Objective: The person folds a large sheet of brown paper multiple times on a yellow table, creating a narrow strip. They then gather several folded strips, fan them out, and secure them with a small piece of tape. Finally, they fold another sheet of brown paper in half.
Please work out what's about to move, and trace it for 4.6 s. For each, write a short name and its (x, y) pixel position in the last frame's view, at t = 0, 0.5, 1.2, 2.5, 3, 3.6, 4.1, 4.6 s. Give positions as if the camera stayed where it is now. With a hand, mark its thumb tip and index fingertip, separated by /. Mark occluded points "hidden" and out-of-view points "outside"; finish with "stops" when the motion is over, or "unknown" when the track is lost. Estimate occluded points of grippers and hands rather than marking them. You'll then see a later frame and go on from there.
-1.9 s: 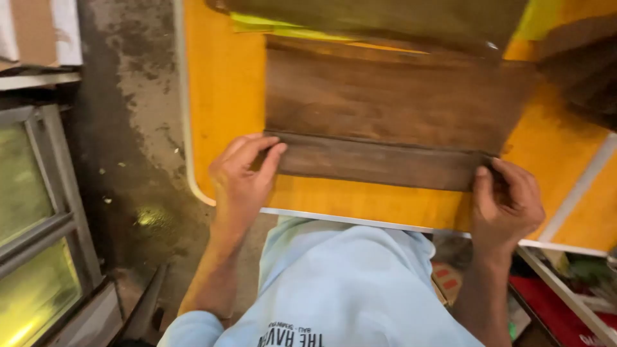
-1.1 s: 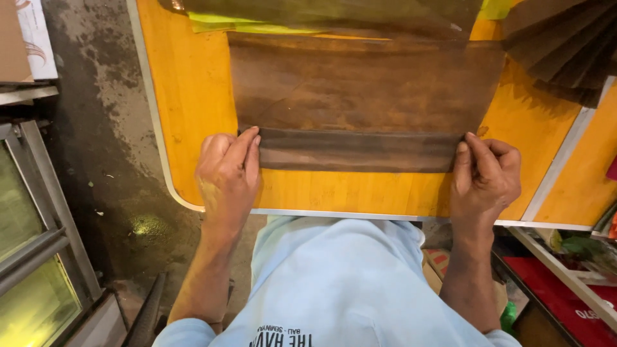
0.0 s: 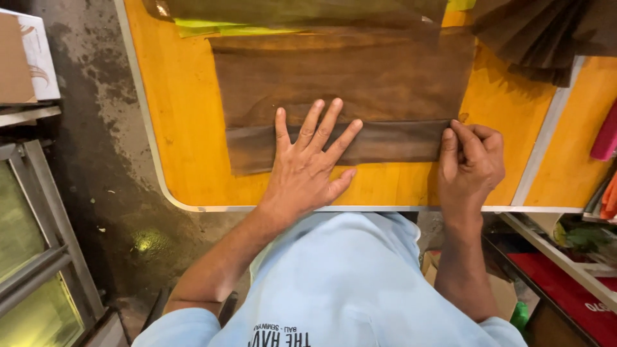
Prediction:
left hand: (353, 169)/(362, 121) (348, 169)/(359, 123) (289, 152)/(301, 125) (257, 149)/(257, 144) (258, 132)/(256, 131) (262, 127)/(256, 126) (263, 129)/(256, 125) (246, 134)/(247, 117)
right hand: (450, 129)/(454, 122) (336, 158)/(337, 127) (411, 159)/(428, 123) (411, 144)/(419, 144) (425, 129)/(430, 130) (423, 132)/(441, 119) (425, 131)/(437, 124) (433, 128)/(442, 124)

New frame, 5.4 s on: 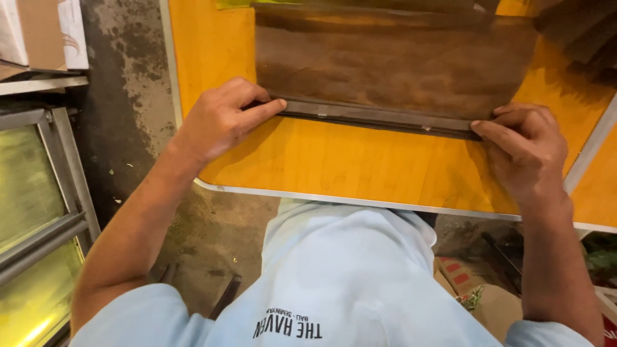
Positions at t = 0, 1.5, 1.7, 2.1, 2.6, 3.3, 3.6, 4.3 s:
left hand: (266, 101)/(283, 101) (355, 169)/(344, 115) (351, 171)/(339, 116) (362, 164)/(346, 107) (364, 141)/(337, 99) (399, 151)/(429, 121) (396, 178)/(423, 132) (390, 183)/(416, 125)
right hand: (486, 124)/(477, 126) (481, 151)/(482, 142) (484, 150)/(483, 142) (446, 156)/(446, 132) (452, 156)/(461, 136) (461, 152)/(469, 135) (473, 151)/(480, 133) (361, 102)/(360, 46)

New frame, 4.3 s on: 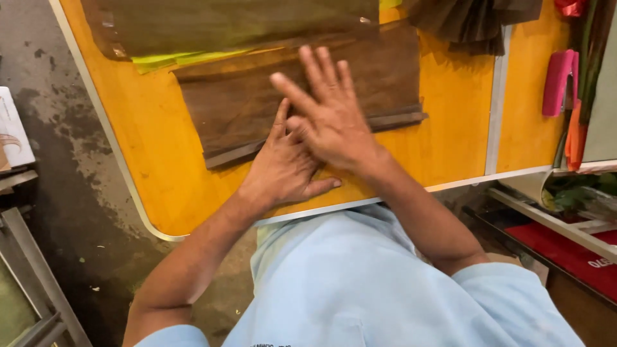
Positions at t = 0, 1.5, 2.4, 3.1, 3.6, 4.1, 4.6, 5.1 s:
brown paper sheet: (301, 94) (306, 99) (308, 100) (306, 148) (315, 160) (319, 160) (324, 159) (323, 164)
left hand: (342, 183)/(347, 127) (265, 209)/(256, 151) (251, 156)/(249, 147) (240, 185)/(235, 179) (237, 131)/(235, 130) (235, 135)/(248, 123) (236, 143)/(246, 122) (230, 147)/(233, 146)
right hand: (290, 121)/(276, 74) (347, 148)/(340, 122) (353, 131)/(343, 130) (386, 156)/(378, 143) (388, 119)/(379, 107) (394, 116)/(388, 101) (403, 109)/(399, 102) (414, 110)/(408, 109)

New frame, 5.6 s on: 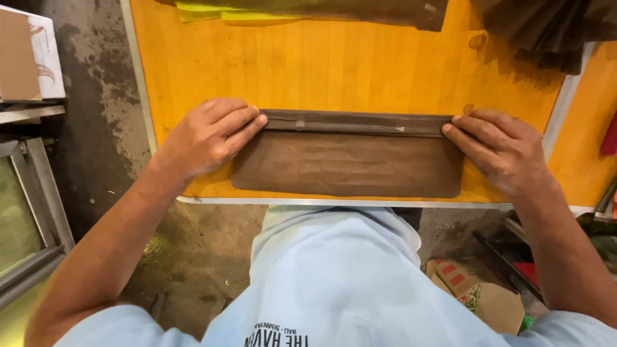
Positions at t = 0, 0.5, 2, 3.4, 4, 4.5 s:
left hand: (251, 120)/(263, 119) (249, 123)/(264, 118) (246, 126)/(255, 118) (271, 124)/(287, 122) (269, 111)/(286, 108) (287, 125)/(291, 82)
right hand: (455, 133)/(447, 129) (461, 125)/(454, 123) (441, 129)/(440, 127) (423, 142)/(433, 126) (407, 136)/(422, 128) (413, 129)/(424, 130)

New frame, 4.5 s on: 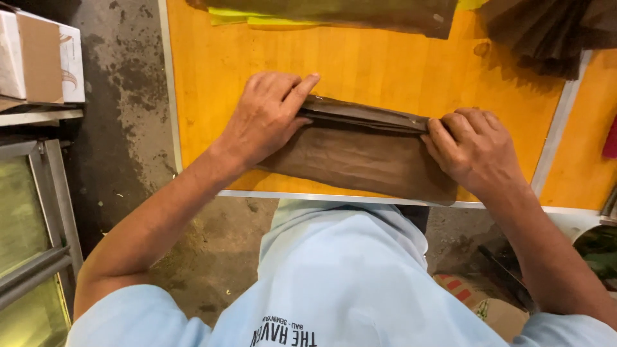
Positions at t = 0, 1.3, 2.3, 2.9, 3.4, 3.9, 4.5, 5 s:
brown paper sheet: (359, 147) (362, 142) (358, 148) (376, 137) (366, 124) (377, 85) (374, 74) (368, 75)
left hand: (306, 121)/(314, 78) (284, 89)/(291, 90) (239, 136)/(268, 119) (263, 153)/(280, 114) (258, 129)/(272, 94) (272, 87)/(252, 85) (278, 90)/(255, 68) (277, 93)/(258, 56)
right hand: (426, 126)/(436, 127) (462, 113)/(472, 107) (475, 152)/(452, 144) (477, 145)/(471, 132) (515, 136)/(490, 115) (486, 104)/(550, 70) (464, 105)/(495, 95) (456, 100)/(474, 106)

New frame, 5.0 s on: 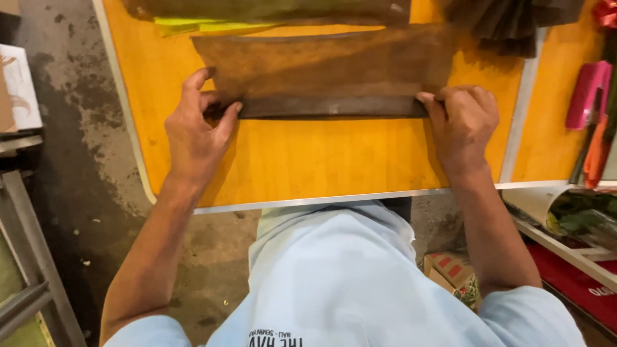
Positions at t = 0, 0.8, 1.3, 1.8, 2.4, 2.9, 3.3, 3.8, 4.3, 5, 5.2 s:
brown paper sheet: (328, 77) (330, 73) (333, 73) (333, 75) (328, 75) (326, 76) (325, 76) (326, 74) (326, 76) (329, 92) (328, 92)
left hand: (238, 106)/(211, 71) (232, 103)/(204, 58) (230, 106)/(233, 99) (252, 118)/(276, 111) (316, 154)/(320, 108) (263, 118)/(264, 112) (257, 120)/(258, 114) (262, 116)/(270, 116) (254, 110)/(258, 106) (245, 119)/(247, 116) (247, 110)/(237, 107)
right hand: (418, 92)/(435, 95) (424, 99)/(433, 97) (425, 95)/(431, 97) (407, 116)/(387, 109) (357, 131)/(346, 111) (378, 117)/(385, 110) (391, 120)/(387, 110) (387, 114)/(380, 112) (391, 113)/(391, 106) (406, 113)/(400, 109) (403, 110)/(401, 95)

